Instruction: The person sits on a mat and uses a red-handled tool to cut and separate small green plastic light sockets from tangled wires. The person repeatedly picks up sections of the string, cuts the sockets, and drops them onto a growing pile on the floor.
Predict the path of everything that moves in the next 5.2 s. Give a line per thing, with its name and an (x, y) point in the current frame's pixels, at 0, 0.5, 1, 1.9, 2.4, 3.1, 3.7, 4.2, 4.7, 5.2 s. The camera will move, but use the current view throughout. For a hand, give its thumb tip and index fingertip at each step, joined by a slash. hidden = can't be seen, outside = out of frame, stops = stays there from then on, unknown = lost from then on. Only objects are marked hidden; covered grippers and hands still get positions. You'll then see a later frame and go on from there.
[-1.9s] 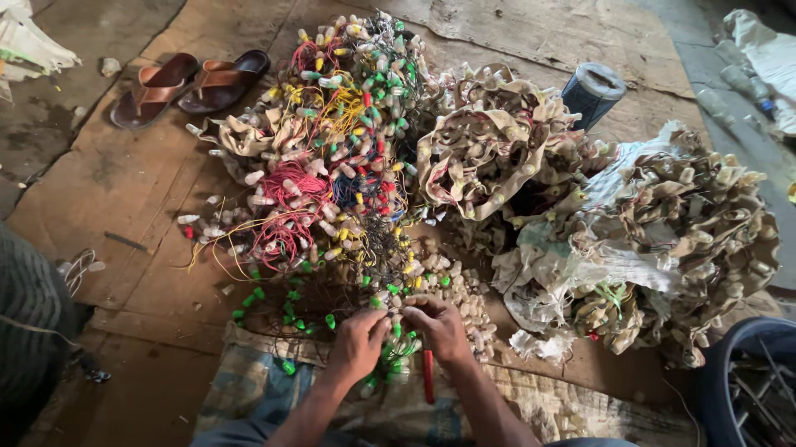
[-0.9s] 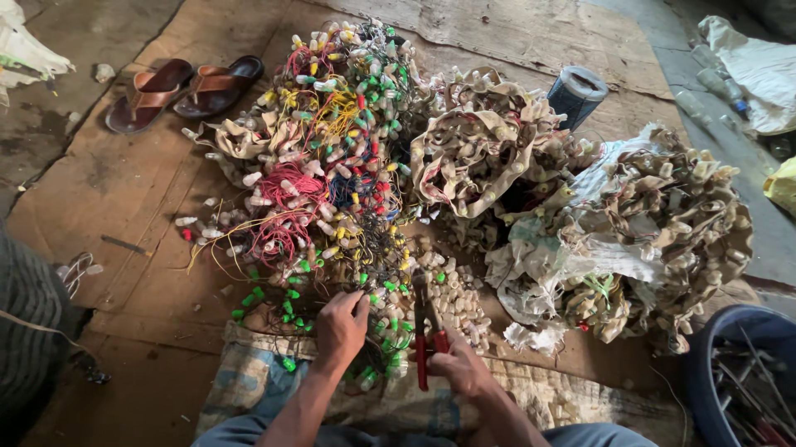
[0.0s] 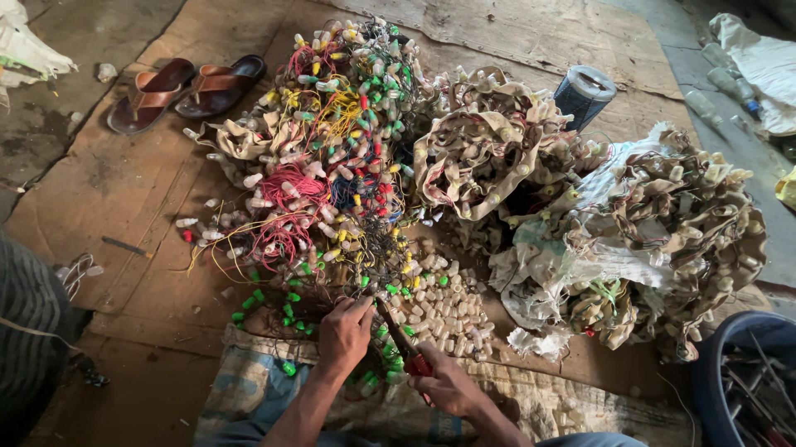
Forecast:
red-handled cutting pliers: (402, 341) (403, 339) (441, 324) (447, 362) stops
left hand: (372, 307)/(370, 296) (374, 308)/(372, 297) (379, 320)/(374, 301) (372, 339)/(377, 306) (380, 333)/(390, 321) (382, 330)/(387, 323) (382, 327)/(389, 314) (375, 328)/(380, 320) (383, 334)/(383, 327) (383, 326)/(391, 310)
right hand: (411, 382)/(410, 366) (399, 360)/(410, 369) (436, 338)/(442, 342) (400, 321)/(398, 319) (402, 327)/(401, 315) (404, 322)/(406, 327) (399, 322)/(396, 309) (398, 328)/(393, 319) (399, 327)/(393, 318) (396, 321)/(391, 315)

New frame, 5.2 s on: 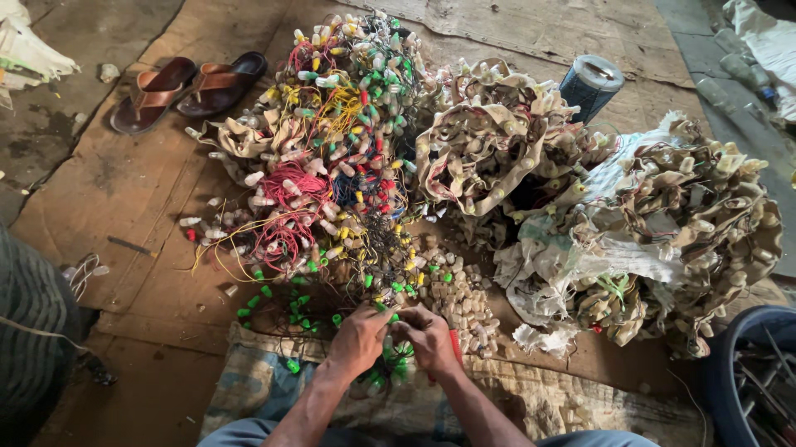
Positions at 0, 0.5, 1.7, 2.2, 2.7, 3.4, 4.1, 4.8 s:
red-handled cutting pliers: (453, 341) (453, 341) (425, 349) (410, 348) (410, 353) (408, 351) (434, 323) hidden
wire string with green light sockets: (396, 350) (395, 351) (393, 352) (388, 356) (387, 357) (386, 359) (387, 351) (413, 354)
left hand: (384, 325)/(393, 309) (389, 322)/(389, 316) (378, 312)/(378, 312) (377, 313)/(375, 313) (378, 317)/(374, 322) (380, 321)/(373, 324) (377, 315)/(374, 298) (414, 364)/(411, 336)
right hand: (398, 320)/(394, 314) (411, 316)/(407, 304) (451, 379)/(440, 368) (436, 387)/(418, 365) (434, 393)/(421, 374) (415, 380)/(427, 389) (438, 345)/(435, 345) (417, 344)/(415, 332)

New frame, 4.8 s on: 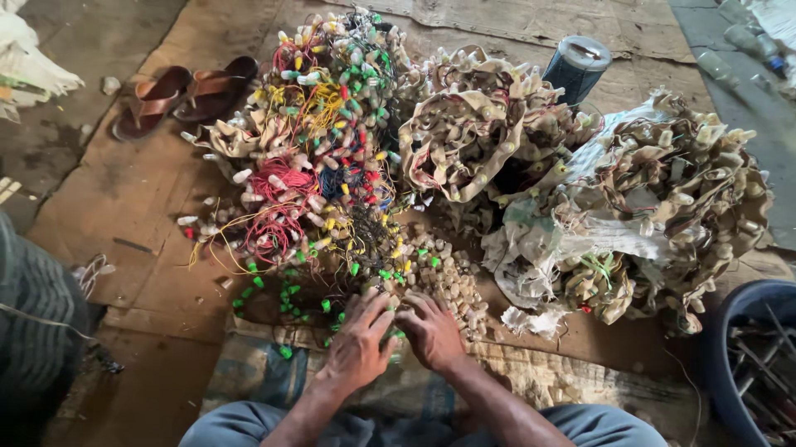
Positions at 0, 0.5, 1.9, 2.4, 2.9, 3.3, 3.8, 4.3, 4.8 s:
red-handled cutting pliers: hidden hidden (418, 321) (418, 321) (421, 321) (417, 303) (401, 312) (391, 323) (388, 320)
wire string with green light sockets: (393, 330) (389, 323) (382, 328) (383, 323) (379, 332) stops
left hand: (392, 338)/(389, 312) (391, 331)/(388, 314) (384, 308)/(384, 295) (381, 317)/(379, 292) (373, 299)/(372, 298) (371, 297)/(371, 293) (368, 294)/(367, 287) stops
right hand: (398, 323)/(396, 312) (397, 314)/(395, 311) (429, 306)/(420, 278) (412, 296)/(407, 295) (419, 316)/(445, 301) (416, 319)/(417, 327) (412, 348)/(410, 339) (415, 361)/(409, 349) (416, 359)/(410, 347)

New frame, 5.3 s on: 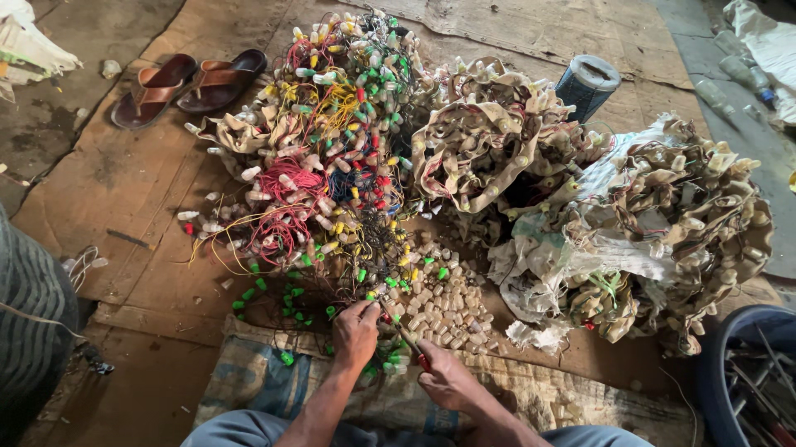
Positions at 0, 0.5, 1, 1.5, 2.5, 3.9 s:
red-handled cutting pliers: (407, 339) (404, 334) (429, 321) (451, 351) stops
wire string with green light sockets: (388, 349) (386, 348) (380, 342) (379, 344) (404, 336) (402, 335)
left hand: (375, 304)/(377, 308) (375, 304)/(378, 302) (364, 295)/(371, 292) (360, 289)/(365, 286) (405, 333)/(406, 319) (398, 331)/(403, 322)
right hand: (416, 369)/(414, 358) (400, 357)/(406, 364) (428, 338)/(431, 337) (404, 374)/(394, 336) (421, 315)/(418, 335) (411, 325)/(407, 314)

